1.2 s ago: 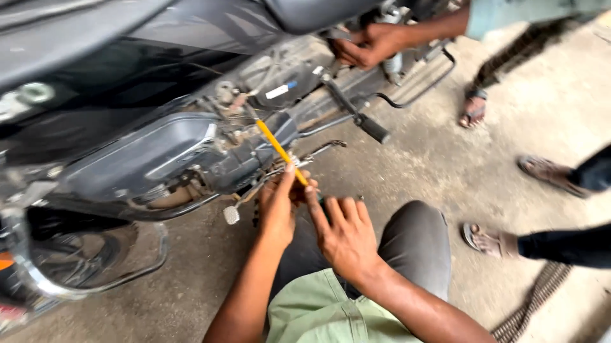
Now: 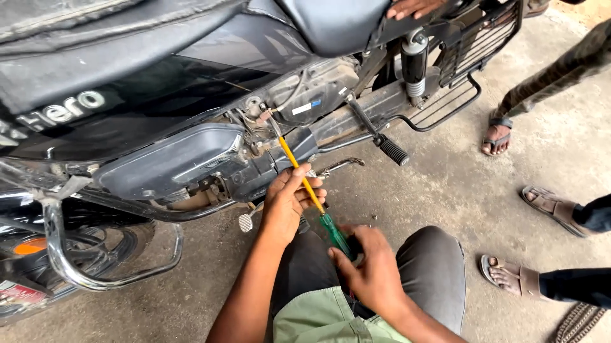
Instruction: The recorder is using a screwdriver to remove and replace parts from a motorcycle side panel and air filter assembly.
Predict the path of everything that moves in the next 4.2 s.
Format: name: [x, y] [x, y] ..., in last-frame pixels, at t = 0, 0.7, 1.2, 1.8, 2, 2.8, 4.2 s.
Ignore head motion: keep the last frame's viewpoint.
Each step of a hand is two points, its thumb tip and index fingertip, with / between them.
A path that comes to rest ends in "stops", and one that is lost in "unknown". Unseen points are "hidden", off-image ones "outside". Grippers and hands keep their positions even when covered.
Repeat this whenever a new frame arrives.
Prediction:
yellow screwdriver with green handle: [311, 193] [313, 193] [316, 197] [316, 204] [314, 199] [312, 209] [314, 202]
left hand: [297, 172]/[310, 167] [293, 165]/[307, 153] [297, 158]/[315, 155] [300, 164]/[306, 169] [295, 164]/[309, 162] [287, 166]/[296, 159] [281, 151]/[295, 140]
right hand: [332, 251]/[339, 232] [339, 226]/[332, 211] [321, 209]/[305, 216] [312, 221]/[317, 212] [315, 206]/[301, 213] [314, 215]/[300, 213] [322, 215]/[317, 210]

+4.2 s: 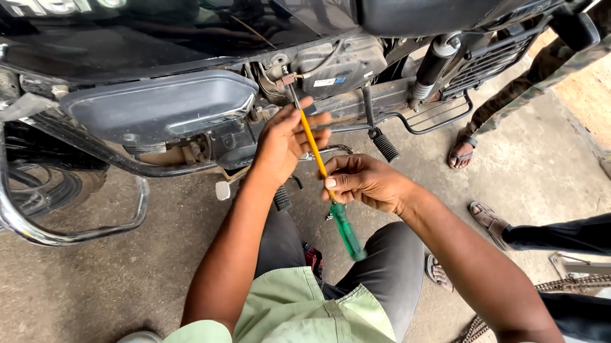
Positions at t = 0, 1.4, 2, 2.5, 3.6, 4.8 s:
yellow screwdriver with green handle: [322, 170] [338, 176] [395, 246] [356, 247] stops
black air filter cover with white and blue sticker: [338, 68] [338, 68] [338, 68] hidden [328, 81] [384, 184]
small metal screw: hidden hidden [317, 118] [344, 218] hidden hidden
left hand: [300, 111]/[313, 103] [291, 84]/[289, 79] [322, 123]/[321, 128] [346, 220]/[341, 217] [333, 114]/[296, 89] [376, 196]/[353, 176]
right hand: [328, 183]/[320, 178] [338, 183]/[332, 188] [382, 246]/[383, 250] [367, 255]/[384, 254] [367, 74]/[366, 80] [415, 190]/[391, 191]

